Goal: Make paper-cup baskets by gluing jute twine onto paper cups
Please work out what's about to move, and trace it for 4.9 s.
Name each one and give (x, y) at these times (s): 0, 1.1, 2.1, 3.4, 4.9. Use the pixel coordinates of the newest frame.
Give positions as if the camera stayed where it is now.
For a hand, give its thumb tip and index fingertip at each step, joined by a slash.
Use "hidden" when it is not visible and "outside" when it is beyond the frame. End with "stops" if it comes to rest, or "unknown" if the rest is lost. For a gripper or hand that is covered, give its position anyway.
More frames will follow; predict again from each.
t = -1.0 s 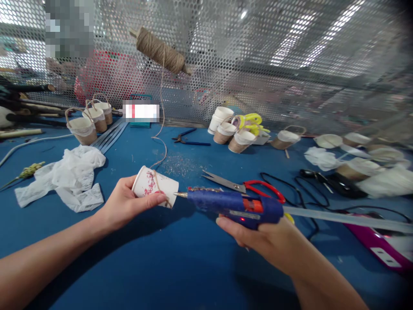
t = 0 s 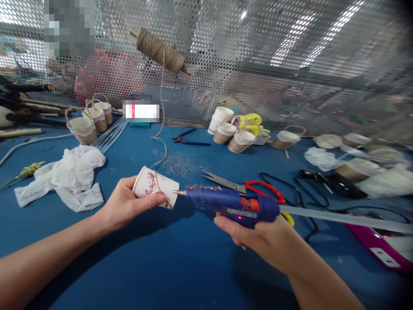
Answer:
white paper cup with red print: (156, 187) (156, 188) (154, 186) (161, 192) (163, 205)
blue hot glue gun: (234, 205) (232, 193) (235, 190) (208, 160) (219, 175)
jute twine strand: (161, 140) (162, 141) (159, 142) (153, 143) (154, 165)
left hand: (166, 198)/(163, 193) (166, 200)/(162, 196) (165, 199)/(160, 194) (168, 210)/(165, 201) (173, 204)/(172, 202)
right hand: (214, 216)/(225, 230) (216, 207)/(227, 219) (218, 203)/(228, 219) (195, 161)/(191, 176) (188, 198)/(188, 195)

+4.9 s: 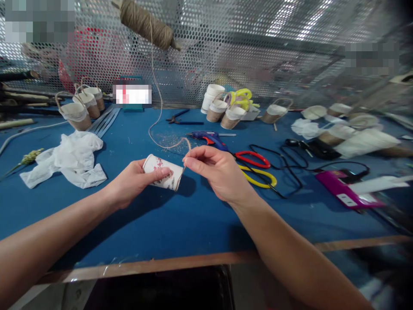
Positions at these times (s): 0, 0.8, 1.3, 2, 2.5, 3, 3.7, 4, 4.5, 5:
white paper cup with red print: (163, 172) (164, 173) (165, 172) (164, 171) (163, 169) (164, 168) (164, 168) (164, 168) (164, 166) (167, 157)
left hand: (172, 169)/(171, 169) (174, 173)/(172, 172) (173, 174)/(173, 172) (172, 173)/(172, 170) (171, 172)/(171, 167) (172, 177)/(168, 171) (173, 178)/(169, 176) (174, 178)/(168, 176) (165, 159)/(167, 161) (163, 160)/(159, 160)

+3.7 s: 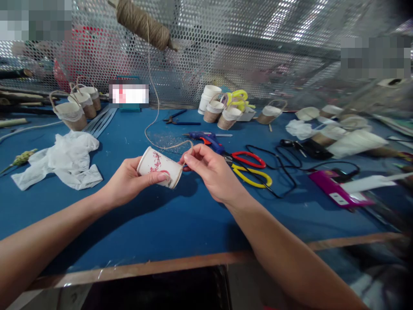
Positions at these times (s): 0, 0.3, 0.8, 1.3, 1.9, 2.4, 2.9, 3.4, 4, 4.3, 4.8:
white paper cup with red print: (160, 168) (161, 169) (160, 166) (164, 157) (163, 157) stops
jute twine strand: (147, 136) (147, 136) (144, 133) stops
left hand: (170, 178)/(165, 176) (170, 178)/(164, 177) (161, 159)/(163, 161) (160, 160)/(155, 160) (167, 175)/(154, 134) (165, 172)/(157, 142) stops
right hand: (184, 156)/(186, 161) (180, 158)/(185, 164) (176, 159)/(180, 164) (180, 155)/(181, 157) (179, 156)/(180, 158) (177, 156)/(181, 161) (177, 157)/(182, 162) (177, 157)/(182, 163) (177, 158)/(181, 163) (177, 159)/(181, 162) (179, 154)/(183, 161)

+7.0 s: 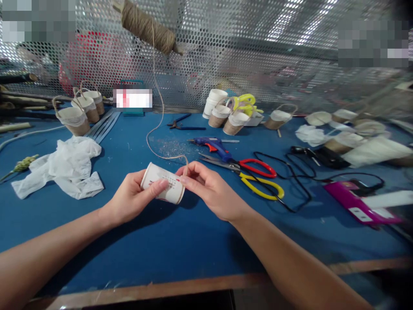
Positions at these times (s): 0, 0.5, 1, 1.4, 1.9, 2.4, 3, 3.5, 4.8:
white paper cup with red print: (163, 183) (163, 184) (166, 185) (168, 192) (157, 181) (150, 173) (149, 170) stops
blue hot glue gun: (213, 146) (213, 146) (213, 146) (213, 146) (213, 146) (212, 144) (209, 170) (205, 178) (203, 181)
left hand: (168, 182)/(169, 185) (171, 174)/(173, 179) (177, 190)/(175, 183) (180, 193)/(172, 191) (170, 178)/(165, 174) (162, 168)/(159, 168) (159, 164)/(157, 166) stops
right hand: (180, 177)/(186, 182) (178, 179)/(185, 182) (176, 180)/(175, 177) (172, 182)/(175, 181) (180, 164)/(176, 165) (212, 149)/(214, 150) (198, 181)/(203, 185) (200, 184)/(204, 194) (200, 183)/(199, 192)

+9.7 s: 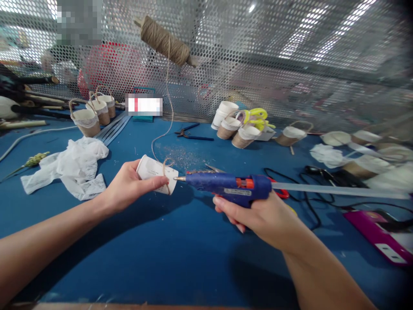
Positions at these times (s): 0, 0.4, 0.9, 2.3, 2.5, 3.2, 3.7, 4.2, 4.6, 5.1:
blue hot glue gun: (230, 186) (229, 184) (226, 195) (230, 189) (227, 193) (231, 192) stops
right hand: (213, 196)/(222, 210) (214, 196)/(224, 209) (218, 206)/(211, 207) (213, 203)/(226, 218) (216, 209)/(229, 224) (217, 208)/(230, 222) (213, 199)/(220, 210) (218, 207)/(222, 214) (217, 204)/(220, 214) (213, 203)/(227, 218)

